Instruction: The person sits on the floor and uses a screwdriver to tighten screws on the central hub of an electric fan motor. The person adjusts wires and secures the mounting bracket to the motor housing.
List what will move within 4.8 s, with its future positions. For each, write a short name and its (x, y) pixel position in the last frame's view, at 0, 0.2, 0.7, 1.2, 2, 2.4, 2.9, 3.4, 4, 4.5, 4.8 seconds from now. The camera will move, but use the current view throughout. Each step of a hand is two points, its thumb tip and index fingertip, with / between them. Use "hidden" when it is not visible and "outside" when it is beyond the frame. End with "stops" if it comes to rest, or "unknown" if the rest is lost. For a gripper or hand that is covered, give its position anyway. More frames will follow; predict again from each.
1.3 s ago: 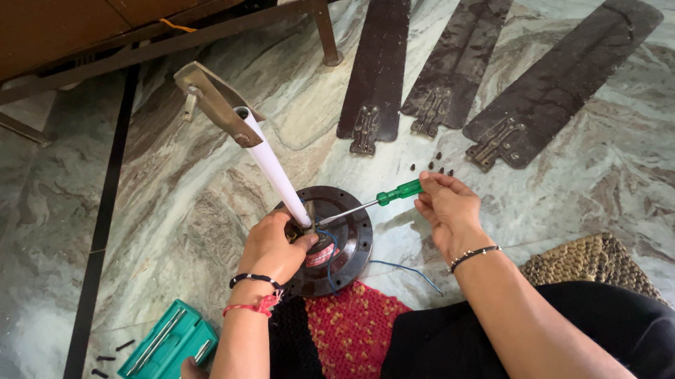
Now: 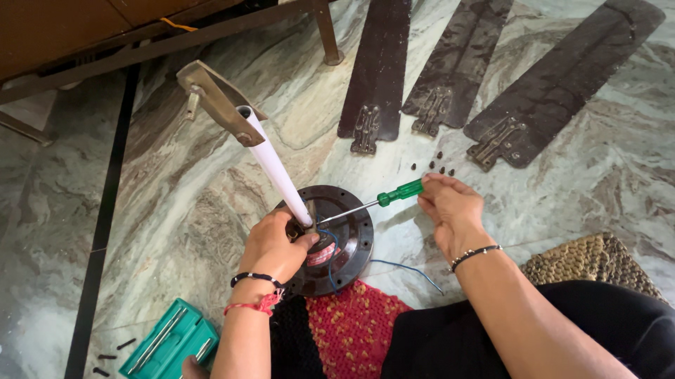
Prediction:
left hand: (315, 237)/(301, 222) (315, 237)/(303, 220) (315, 238)/(304, 221) (314, 239)/(300, 220) (312, 240)/(302, 223) (320, 237)/(301, 217) (312, 243)/(304, 218) (303, 241)/(290, 228) (296, 241)/(284, 230) (307, 243)/(297, 228) (313, 244)/(297, 224)
right hand: (424, 181)/(427, 176) (425, 187)/(422, 181) (369, 192)/(369, 187) (324, 229)/(323, 216) (328, 222)/(330, 216) (325, 224)/(324, 221) (323, 229)/(324, 221) (322, 229)/(325, 222) (322, 233)/(327, 225) (324, 227)/(326, 221) (326, 223)/(328, 219)

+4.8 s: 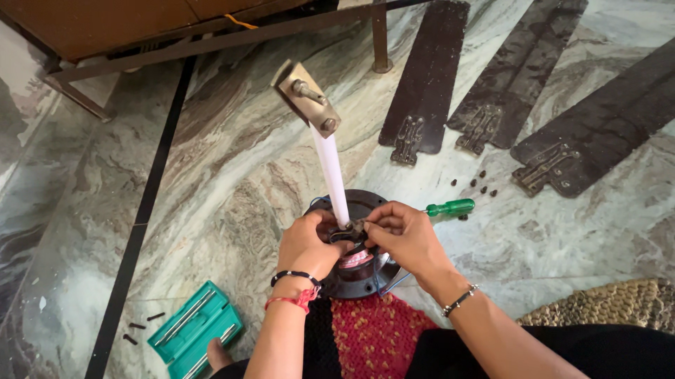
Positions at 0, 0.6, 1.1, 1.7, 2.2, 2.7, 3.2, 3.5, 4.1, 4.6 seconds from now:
left hand: (351, 246)/(337, 224) (361, 236)/(337, 223) (350, 241)/(338, 224) (344, 242)/(338, 222) (345, 240)/(336, 221) (345, 241)/(338, 212) (348, 245)/(340, 213) (351, 246)/(346, 215) (354, 242)/(338, 218) (348, 237)/(336, 213)

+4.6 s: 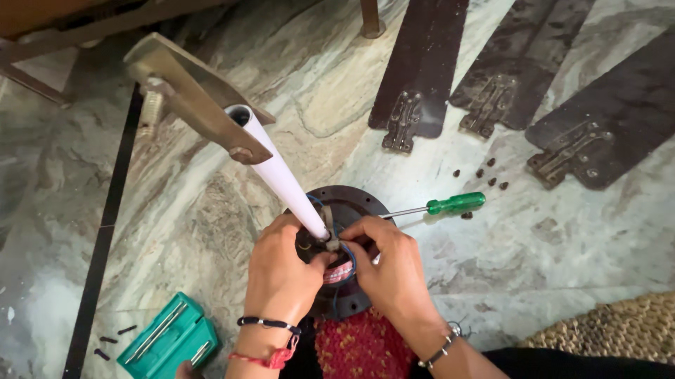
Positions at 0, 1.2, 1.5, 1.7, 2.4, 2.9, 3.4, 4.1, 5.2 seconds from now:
left hand: (329, 254)/(313, 226) (326, 267)/(315, 220) (330, 267)/(317, 216) (333, 271)/(316, 213) (323, 266)/(298, 218) (327, 264)/(290, 209) (322, 265)/(290, 208) (322, 257)/(278, 213) (322, 259)/(280, 216)
right hand: (348, 243)/(349, 234) (350, 255)/(346, 244) (345, 256)/(345, 243) (343, 258)/(337, 235) (344, 255)/(337, 235) (341, 253)/(345, 239) (342, 264)/(346, 250) (342, 260)/(336, 243) (339, 258)/(340, 247)

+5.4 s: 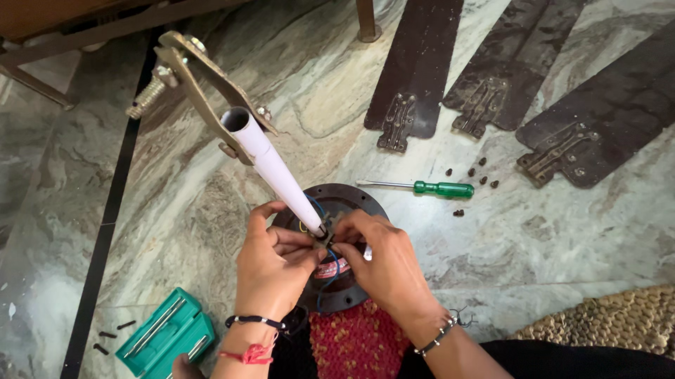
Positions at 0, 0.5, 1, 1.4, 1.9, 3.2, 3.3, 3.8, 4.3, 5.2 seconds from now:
left hand: (319, 251)/(284, 208) (319, 247)/(278, 205) (315, 246)/(272, 202) (317, 249)/(274, 205) (324, 251)/(268, 204) (319, 255)/(268, 190) (318, 255)/(266, 191) (333, 257)/(280, 184) (332, 255)/(276, 182) (315, 252)/(267, 182)

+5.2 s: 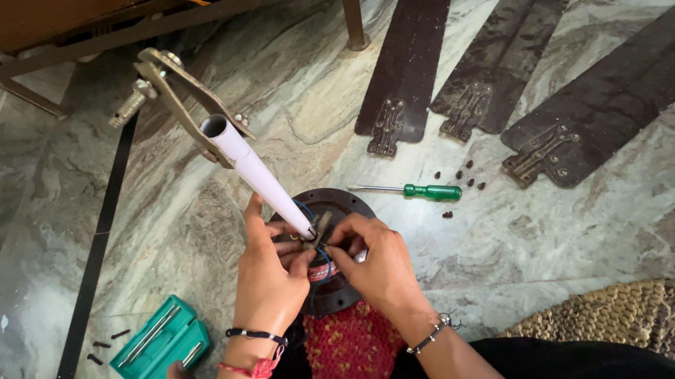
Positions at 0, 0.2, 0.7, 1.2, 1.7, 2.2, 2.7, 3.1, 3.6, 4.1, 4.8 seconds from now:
left hand: (306, 255)/(258, 186) (304, 257)/(257, 190) (320, 249)/(265, 197) (305, 254)/(263, 198) (306, 250)/(267, 201) (310, 248)/(272, 205) (311, 248)/(272, 203) (321, 255)/(273, 198) (329, 261)/(294, 215) (315, 250)/(304, 233) (301, 243)/(305, 220)
right hand: (332, 252)/(339, 240) (331, 253)/(337, 240) (330, 250)/(333, 234) (333, 245)/(330, 231) (332, 242)/(332, 229) (329, 241)/(329, 231) (326, 242)/(325, 223) (332, 243)/(329, 229) (331, 242)/(333, 228) (331, 236)/(329, 224) (331, 241)/(332, 229)

